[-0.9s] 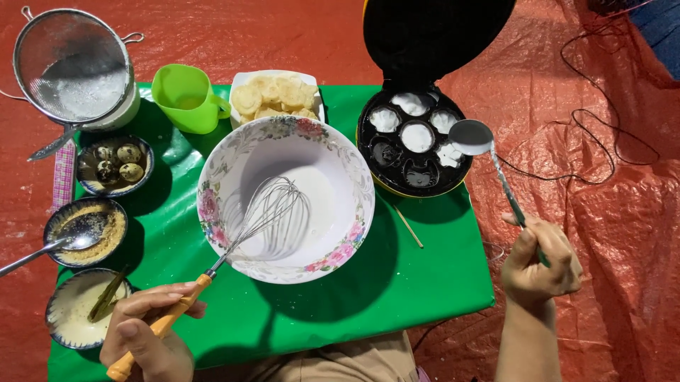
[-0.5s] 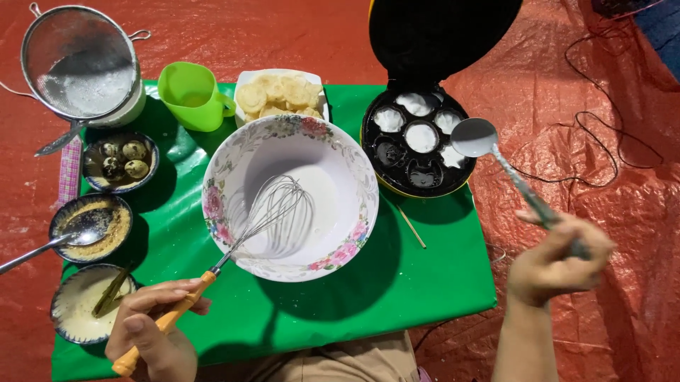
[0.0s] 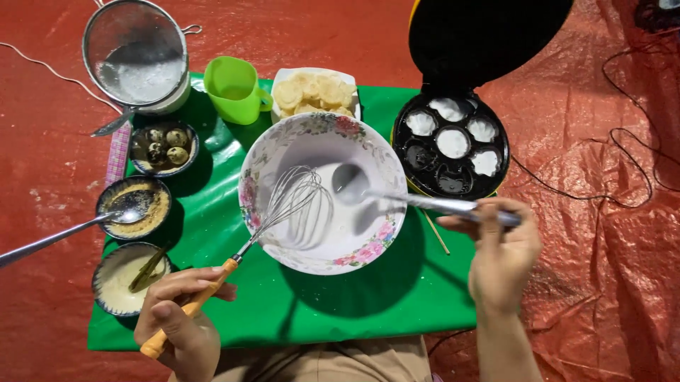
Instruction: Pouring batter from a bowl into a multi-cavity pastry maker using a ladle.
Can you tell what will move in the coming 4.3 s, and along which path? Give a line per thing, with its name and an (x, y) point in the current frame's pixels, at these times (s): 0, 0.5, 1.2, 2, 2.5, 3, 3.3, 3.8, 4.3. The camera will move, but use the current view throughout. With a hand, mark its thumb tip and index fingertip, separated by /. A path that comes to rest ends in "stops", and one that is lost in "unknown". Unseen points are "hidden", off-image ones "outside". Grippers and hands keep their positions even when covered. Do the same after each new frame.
metal ladle: (421, 202) (383, 199) (386, 234) (396, 227) (410, 230) (406, 230) (427, 226) (506, 177) (504, 171)
wire whisk with orange handle: (244, 249) (221, 250) (224, 250) (238, 250) (240, 254) (240, 258) (243, 256) stops
left hand: (158, 303)/(206, 284) (120, 326)/(178, 298) (123, 323)/(180, 298) (147, 310)/(198, 289) (145, 307)/(197, 291) (139, 309)/(195, 291) (141, 307)/(197, 290) (146, 301)/(202, 287) (150, 299)/(204, 287)
right hand: (490, 206)/(490, 205) (419, 217)/(430, 209) (440, 233)/(446, 233) (441, 227)/(430, 229) (464, 229)/(451, 231) (464, 233)/(449, 239) (492, 232)/(480, 233) (579, 187)/(574, 189) (559, 190)/(555, 192)

